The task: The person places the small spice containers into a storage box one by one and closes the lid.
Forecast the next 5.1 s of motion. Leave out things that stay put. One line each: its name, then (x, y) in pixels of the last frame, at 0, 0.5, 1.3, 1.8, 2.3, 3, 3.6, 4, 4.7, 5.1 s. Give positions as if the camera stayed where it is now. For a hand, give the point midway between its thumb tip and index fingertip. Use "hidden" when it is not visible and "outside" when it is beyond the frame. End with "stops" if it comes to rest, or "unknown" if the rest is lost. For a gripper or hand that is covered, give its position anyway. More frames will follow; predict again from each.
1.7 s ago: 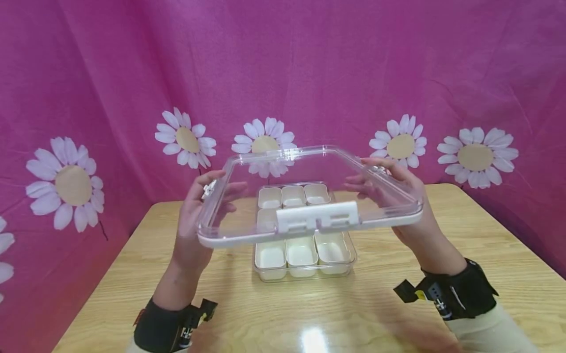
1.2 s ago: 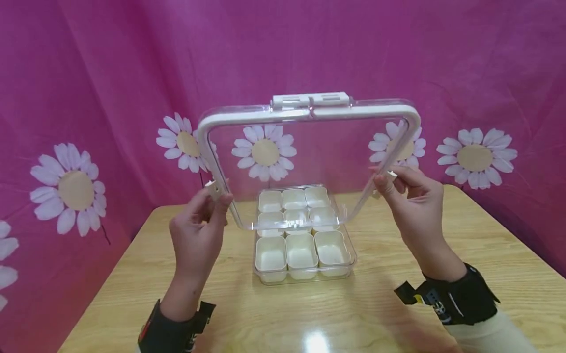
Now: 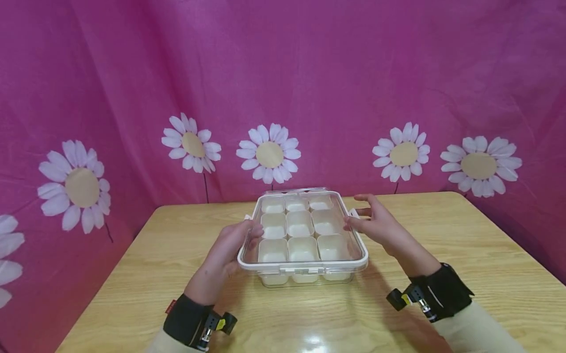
clear plastic lid with white latches: (301, 227) (304, 214) (301, 211) (298, 218) (301, 233) (292, 199) (298, 217) (301, 219) (302, 224) (301, 225)
left hand: (264, 222) (259, 218) (261, 217) (250, 200) (253, 209) (246, 201) (259, 219) (261, 225) (263, 231) (263, 234)
right hand: (349, 206) (357, 200) (353, 199) (373, 172) (367, 183) (358, 193) (347, 214) (348, 216) (348, 222) (347, 225)

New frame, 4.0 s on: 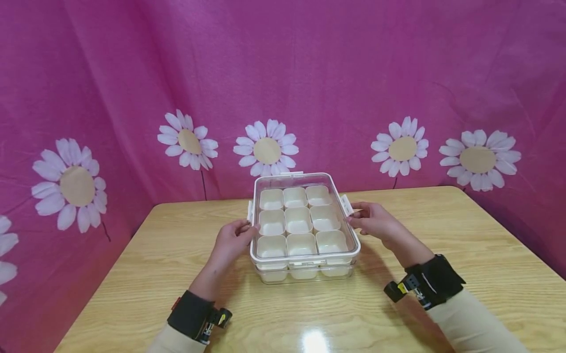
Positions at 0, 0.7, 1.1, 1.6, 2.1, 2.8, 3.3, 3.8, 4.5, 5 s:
left hand: (260, 222) (262, 229) (262, 231) (260, 224) (261, 224) (262, 223) (263, 229) (264, 236) stops
right hand: (347, 211) (348, 218) (346, 221) (346, 217) (344, 226) stops

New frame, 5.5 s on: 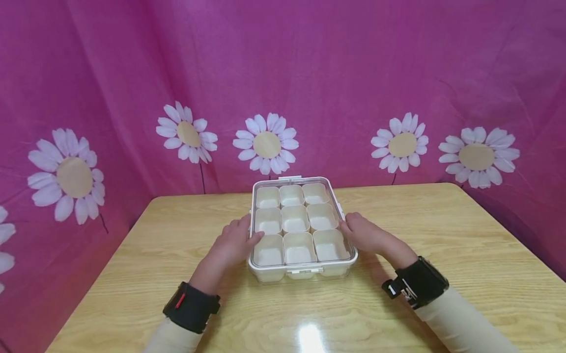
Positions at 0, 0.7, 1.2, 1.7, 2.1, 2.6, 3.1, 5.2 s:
clear plastic lid with white latches: (296, 220) (292, 226) (292, 227) (291, 228) (291, 227) (291, 226) (292, 226) (294, 235)
left hand: (263, 222) (290, 257) (290, 266) (288, 275) stops
right hand: (343, 225) (318, 260) (317, 275) (313, 276) (312, 277) (312, 277) (313, 275) (292, 199)

